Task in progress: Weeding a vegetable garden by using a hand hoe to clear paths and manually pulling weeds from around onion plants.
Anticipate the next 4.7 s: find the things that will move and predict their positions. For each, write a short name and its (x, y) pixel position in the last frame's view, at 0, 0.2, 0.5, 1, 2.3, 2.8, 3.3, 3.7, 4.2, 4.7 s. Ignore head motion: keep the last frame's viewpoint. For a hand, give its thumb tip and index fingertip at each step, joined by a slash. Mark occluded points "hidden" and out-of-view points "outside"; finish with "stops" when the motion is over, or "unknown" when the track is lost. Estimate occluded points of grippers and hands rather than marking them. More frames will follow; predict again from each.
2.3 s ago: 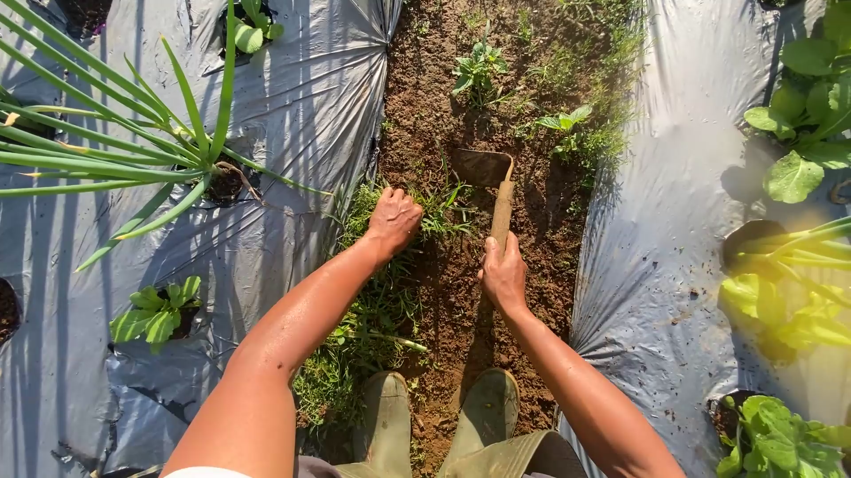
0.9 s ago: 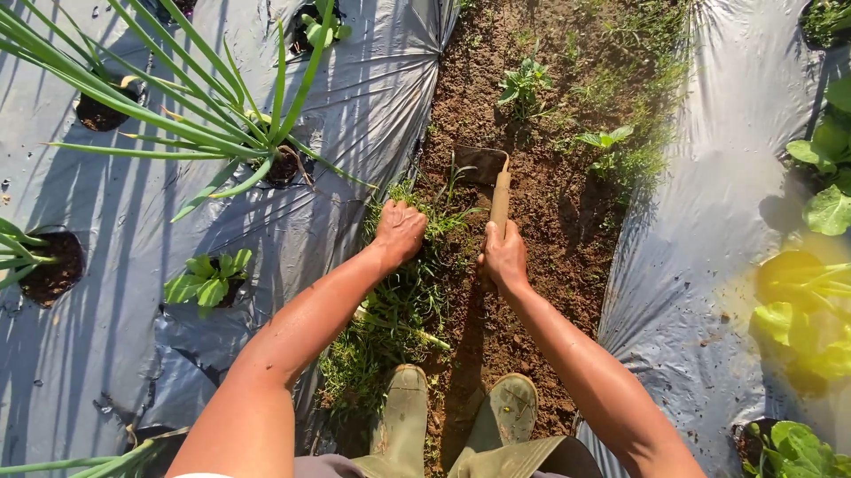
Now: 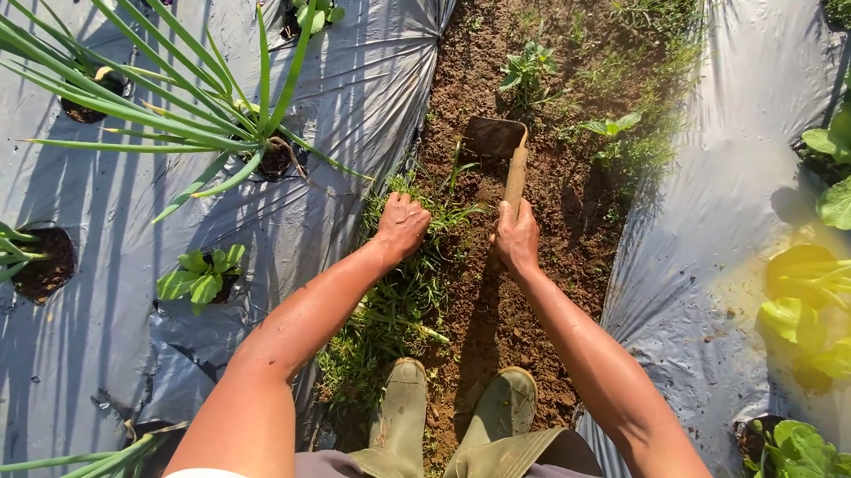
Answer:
hand hoe with wooden handle: (515, 170) (499, 182) (477, 176) (494, 197) (454, 208) (473, 166) (473, 193) (471, 200) stops
left hand: (412, 222)/(412, 227) (411, 224)/(410, 226) (411, 223)/(410, 224) (408, 226)/(407, 229) (366, 227)/(369, 230) (332, 218)/(335, 226) (329, 239)/(329, 247) (302, 297)/(302, 300) (197, 459)/(208, 456) (176, 461)/(180, 467)
right hand: (503, 203)/(505, 201) (491, 218)/(497, 211) (470, 210)/(481, 201) (483, 238)/(494, 229) (440, 281)/(459, 247) (447, 199)/(459, 203) (448, 225)/(472, 226) (395, 243)/(424, 249) (212, 360)/(221, 355) (134, 464)/(140, 452)

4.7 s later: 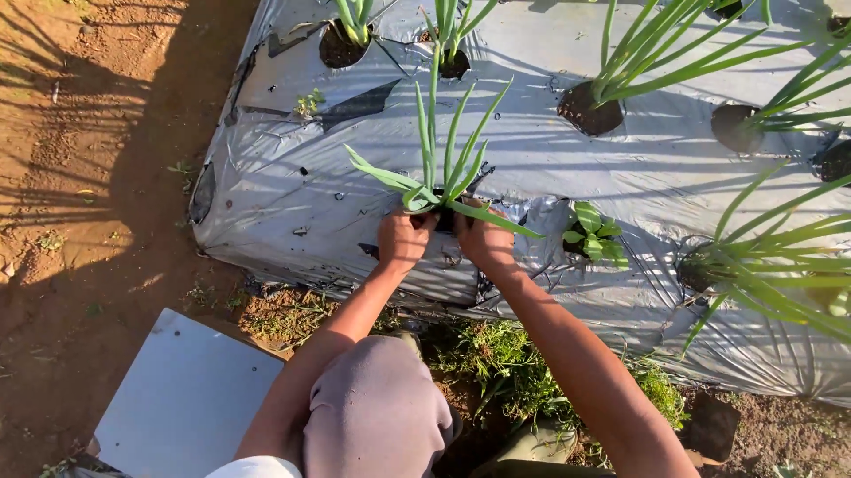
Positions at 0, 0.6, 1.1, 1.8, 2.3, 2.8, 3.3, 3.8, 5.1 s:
long pale green onion leaf: hidden hidden hidden hidden hidden hidden hidden (401, 281) (411, 232)
left hand: (431, 224)/(423, 225) (426, 219)/(422, 208) (421, 219)/(423, 208) (421, 213)/(417, 202) (422, 214)/(420, 213) (433, 237)/(431, 236) (424, 208)/(417, 194) (431, 255)/(431, 252) (447, 243)/(439, 256)
right hand: (455, 209)/(460, 209) (459, 202)/(458, 188) (448, 228)/(464, 217) (433, 222)/(439, 225) (438, 220)/(444, 224) (435, 221)/(441, 222) (450, 218)/(455, 225) (442, 218)/(448, 228) (435, 235)/(444, 235)

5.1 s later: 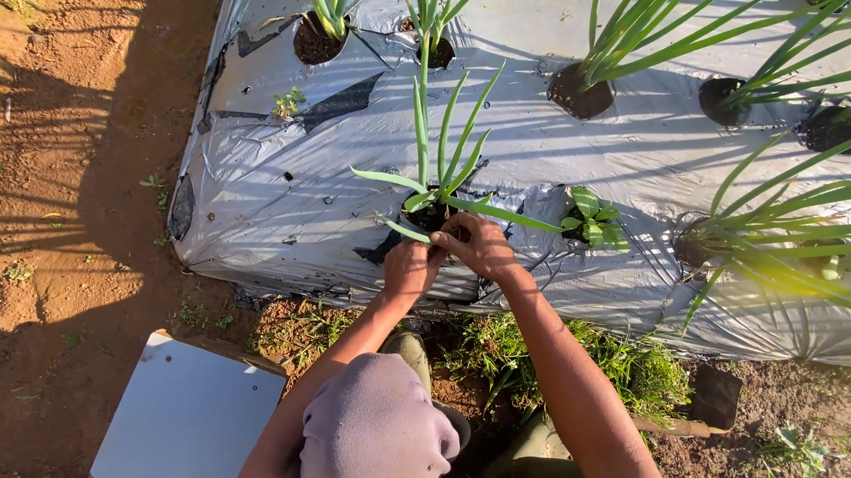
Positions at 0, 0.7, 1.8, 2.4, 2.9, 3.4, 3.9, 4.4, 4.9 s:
long pale green onion leaf: (407, 231) (482, 253) (504, 329) stops
left hand: (446, 240)/(438, 254) (489, 280)/(487, 280) (516, 233)/(513, 227) (560, 183)/(560, 177) (589, 85)/(584, 77) (593, 95)/(589, 92) (599, 92)/(598, 77) (599, 91)/(601, 75) (598, 93)/(597, 82)
right hand: (434, 234)/(443, 233) (538, 272)/(533, 271) (560, 240)/(567, 236) (610, 132)/(607, 130) (647, 33)/(639, 35) (619, 53)/(624, 40) (617, 44)/(616, 43) (614, 51)/(615, 51) (624, 93)/(650, 103)

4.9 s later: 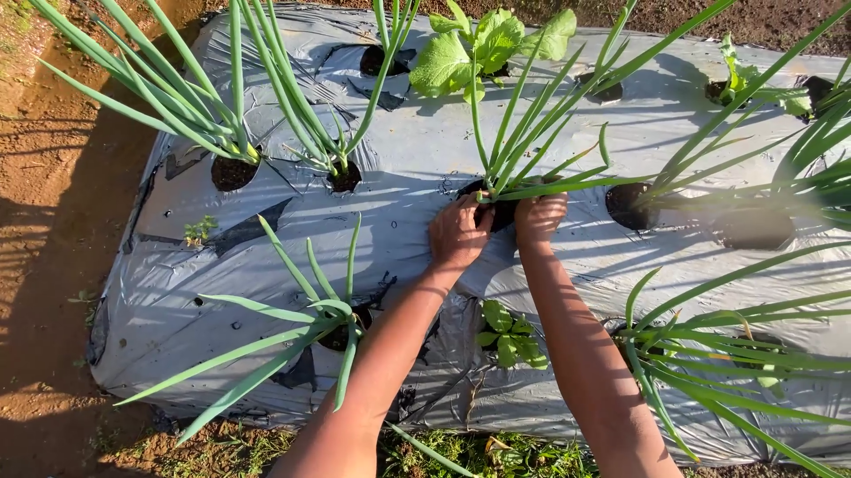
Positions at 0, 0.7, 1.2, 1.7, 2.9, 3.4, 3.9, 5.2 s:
short onion leaf piece: hidden (501, 211) (405, 203) (350, 202) (321, 202) (241, 223) (190, 250) (203, 227)
small leafy weed: (199, 231) (199, 231) (199, 231) (199, 231) (199, 231) (199, 231) hidden (189, 247)
left hand: (488, 213)/(487, 203) (470, 223)/(472, 211) (422, 326)/(417, 328) (278, 311)/(270, 317) (319, 214)/(315, 195) (236, 243)/(236, 240) (190, 257)/(165, 251) (199, 262)/(177, 247)
right hand: (537, 193)/(563, 202) (497, 210)/(497, 211) (392, 233)/(396, 231) (347, 207)/(349, 200) (321, 202)/(315, 197) (236, 230)/(230, 227) (181, 249)/(178, 236) (176, 240)/(188, 244)

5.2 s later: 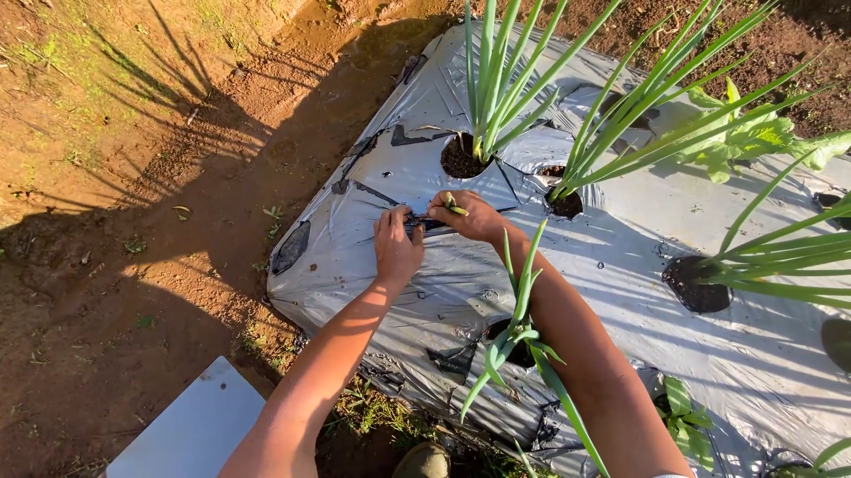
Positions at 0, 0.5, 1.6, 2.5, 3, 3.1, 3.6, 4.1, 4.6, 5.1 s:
short onion leaf piece: (453, 206) (550, 241) outside hidden hidden hidden hidden hidden hidden hidden
small leafy weed: (428, 216) (501, 235) hidden hidden hidden hidden hidden hidden hidden hidden
left hand: (417, 231)/(408, 211) (472, 293)/(469, 298) outside outside outside outside outside outside outside outside
right hand: (430, 208)/(432, 215) (511, 240)/(511, 244) outside outside outside outside outside outside outside outside

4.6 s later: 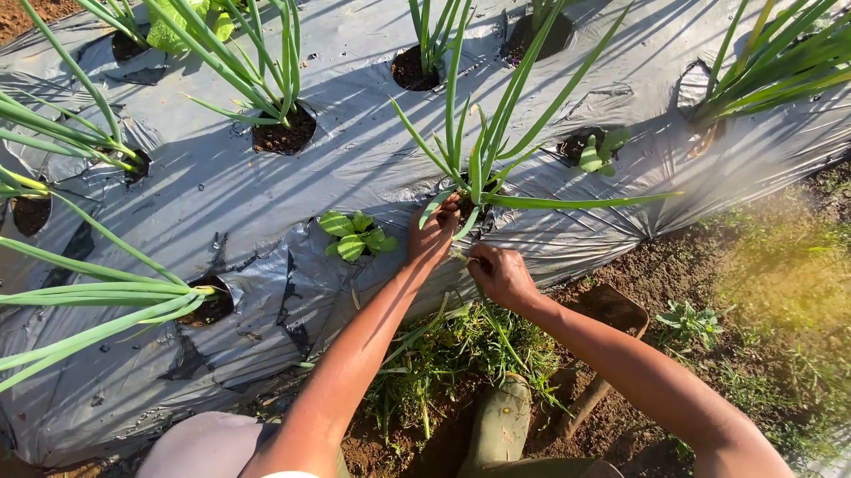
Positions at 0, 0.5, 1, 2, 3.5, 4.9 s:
thin drooping onion leaf: (465, 259) (473, 327) stops
left hand: (462, 213)/(457, 209) (458, 205)/(449, 198) (448, 209)/(449, 207) (444, 209)/(448, 209) (452, 204)/(454, 200) (476, 193)/(461, 191)
right hand: (469, 265)/(467, 258) (472, 232)/(473, 225) (459, 210)/(467, 220) (466, 213)/(464, 201) (485, 280)/(473, 273) (496, 134)/(491, 142)

